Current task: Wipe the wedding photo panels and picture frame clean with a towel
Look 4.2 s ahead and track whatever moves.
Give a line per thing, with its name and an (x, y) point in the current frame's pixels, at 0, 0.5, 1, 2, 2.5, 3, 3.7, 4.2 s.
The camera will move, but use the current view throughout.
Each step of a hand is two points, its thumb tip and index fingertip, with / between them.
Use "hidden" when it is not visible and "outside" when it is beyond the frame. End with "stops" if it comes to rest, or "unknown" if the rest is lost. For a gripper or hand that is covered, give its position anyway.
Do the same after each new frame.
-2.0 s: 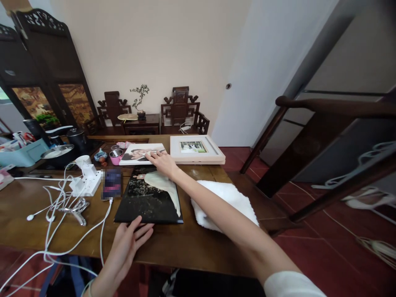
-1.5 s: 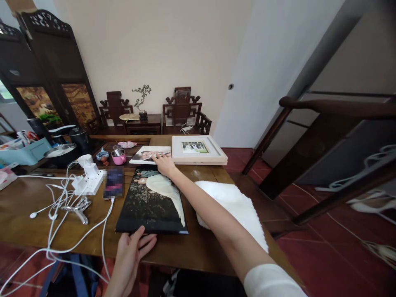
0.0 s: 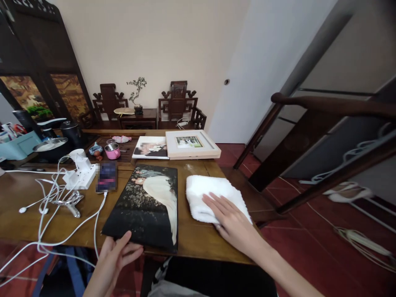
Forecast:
large dark wedding photo panel: (147, 202) (171, 214) (186, 189) (178, 188) (180, 188) (175, 188) (181, 190) (183, 189)
white folded towel: (215, 199) (224, 203) (216, 173) (200, 176) (188, 194) (194, 182) (202, 176) (197, 169)
left hand: (134, 236)/(124, 231) (143, 211)/(140, 207) (156, 177)/(150, 175) (162, 179)/(157, 168) (162, 180)/(159, 169) (161, 179)/(159, 171) (159, 185)/(158, 173) (159, 184)/(159, 173)
right hand: (218, 220)/(202, 198) (247, 225)/(232, 222) (239, 198)/(220, 193) (208, 193)/(187, 182) (204, 215)/(183, 210) (204, 202)/(184, 195) (210, 196)/(191, 188) (201, 187)/(185, 178)

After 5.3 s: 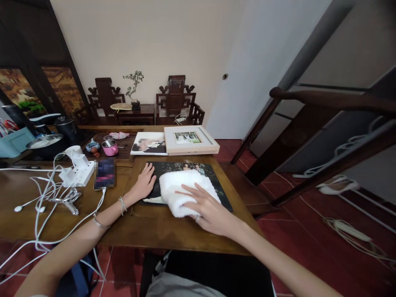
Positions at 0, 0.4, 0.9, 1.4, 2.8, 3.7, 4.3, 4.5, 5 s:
white folded towel: (187, 191) (179, 166) (204, 173) (203, 201) (205, 171) (200, 184) (187, 162) (189, 180) (180, 165)
right hand: (194, 212)/(179, 208) (173, 180)/(166, 178) (200, 185)/(193, 183) (211, 223)/(198, 224) (203, 184)/(195, 182) (201, 202)/(191, 201) (181, 171)/(176, 168) (188, 196)/(178, 194) (173, 175)/(167, 172)

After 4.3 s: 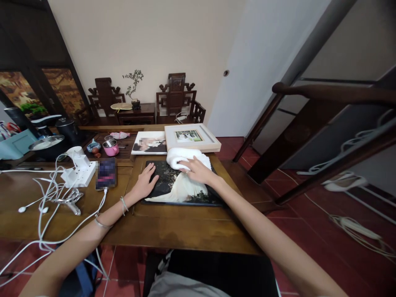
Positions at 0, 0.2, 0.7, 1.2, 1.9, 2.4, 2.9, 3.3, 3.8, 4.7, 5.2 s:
white folded towel: (188, 161) (190, 179) (180, 164) (189, 197) (182, 180) (201, 171) (179, 189) (170, 161) (200, 161) (199, 161) (211, 195)
right hand: (182, 170)/(177, 167) (189, 195)/(179, 193) (173, 175)/(168, 171) (190, 221)/(177, 219) (179, 198)/(169, 194) (192, 184)/(186, 179) (184, 206)/(178, 206) (161, 162)/(158, 157) (197, 166)/(193, 161) (200, 166)/(195, 163) (221, 214)/(213, 210)

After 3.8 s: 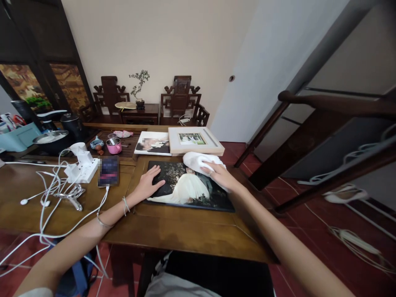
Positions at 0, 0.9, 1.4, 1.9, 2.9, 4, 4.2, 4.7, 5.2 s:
white folded towel: (204, 164) (203, 164) (214, 198) (204, 165) (204, 177) (199, 203) (192, 185) (188, 178) (184, 170)
right hand: (200, 169)/(196, 164) (203, 169)/(199, 165) (223, 218)/(215, 214) (204, 174)/(199, 170) (203, 192)/(195, 189) (203, 224)/(191, 222) (192, 202)/(182, 201) (183, 193)/(175, 189) (178, 183)/(171, 179)

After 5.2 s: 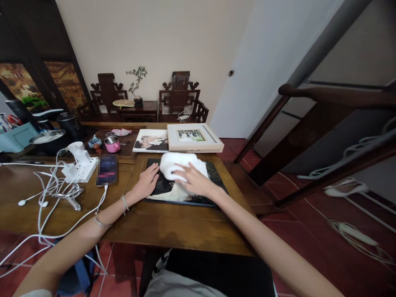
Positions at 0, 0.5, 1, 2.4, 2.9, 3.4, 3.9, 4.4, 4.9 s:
white folded towel: (183, 167) (187, 190) (182, 163) (203, 159) (214, 200) (201, 161) (215, 204) (199, 160) (198, 195)
right hand: (177, 180)/(170, 177) (185, 212)/(176, 211) (173, 175)/(168, 171) (202, 161)/(199, 157) (221, 221)/(215, 220) (202, 162)/(196, 159) (226, 227)/(218, 223) (197, 167)/(193, 163) (202, 217)/(194, 217)

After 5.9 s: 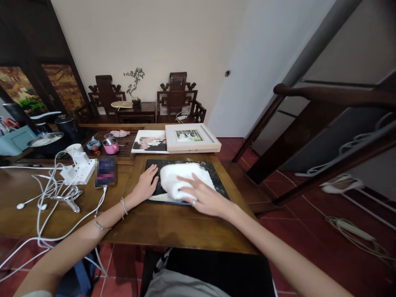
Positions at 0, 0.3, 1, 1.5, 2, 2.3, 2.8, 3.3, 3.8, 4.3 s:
white folded towel: (186, 181) (182, 162) (186, 171) (183, 198) (169, 161) (180, 162) (206, 179) (201, 168) (208, 187) (202, 163)
right hand: (184, 197)/(176, 195) (172, 172)/(168, 169) (176, 181)/(171, 177) (186, 218)/(179, 216) (161, 158)/(158, 156) (176, 161)/(172, 158) (208, 191)/(203, 186) (205, 174)/(200, 172) (211, 204)/(206, 202) (201, 169)/(198, 165)

